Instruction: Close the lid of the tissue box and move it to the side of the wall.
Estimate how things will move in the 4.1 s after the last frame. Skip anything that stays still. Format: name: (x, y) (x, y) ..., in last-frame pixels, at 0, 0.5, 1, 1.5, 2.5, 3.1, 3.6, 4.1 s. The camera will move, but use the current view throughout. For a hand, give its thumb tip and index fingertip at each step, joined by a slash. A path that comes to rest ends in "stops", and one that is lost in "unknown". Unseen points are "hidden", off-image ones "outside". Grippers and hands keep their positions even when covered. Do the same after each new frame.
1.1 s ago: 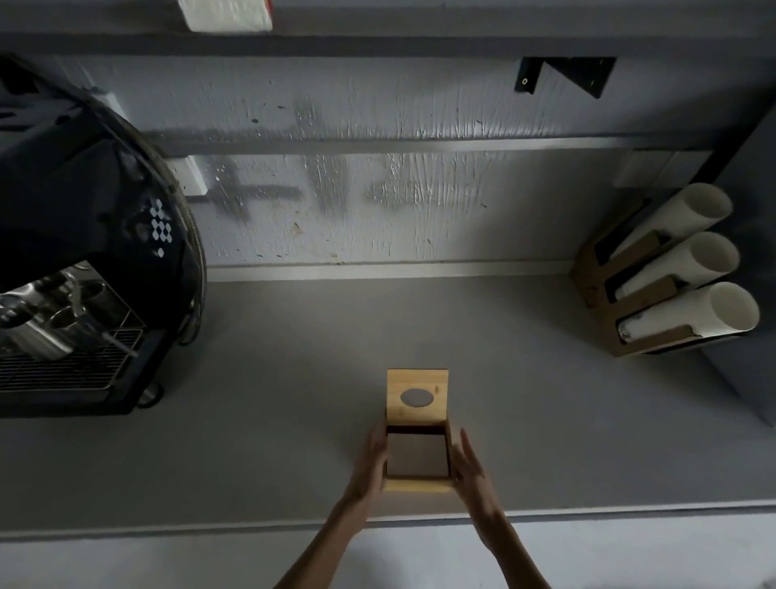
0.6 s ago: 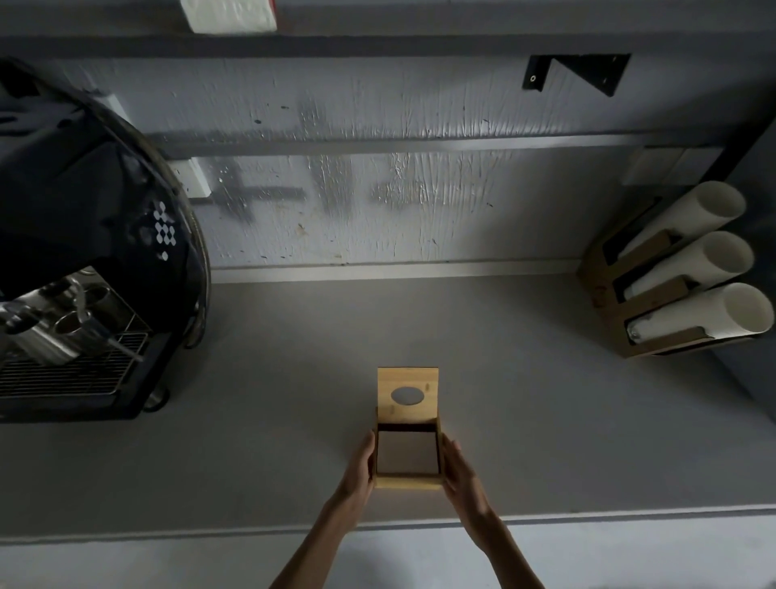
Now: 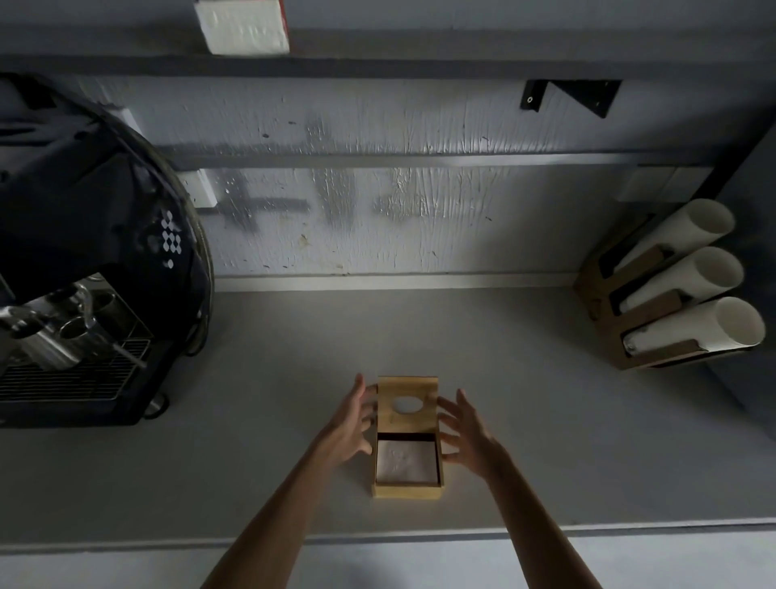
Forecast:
wooden tissue box with hinged lid: (407, 457) (406, 459) (408, 458) (408, 458) (494, 434) (491, 324) (483, 291) (485, 289)
left hand: (360, 373)/(383, 389) (386, 460)/(390, 442) (383, 468)/(382, 439) (390, 478)/(395, 452) (478, 460)/(464, 406) (475, 341)/(464, 302) (467, 306)/(459, 300) (470, 304)/(462, 298)
right hand: (461, 391)/(436, 400) (437, 462)/(438, 433) (434, 459)/(438, 429) (434, 465)/(424, 455) (509, 469)/(528, 418) (502, 344)/(505, 329) (493, 305)/(496, 298) (497, 303)/(498, 297)

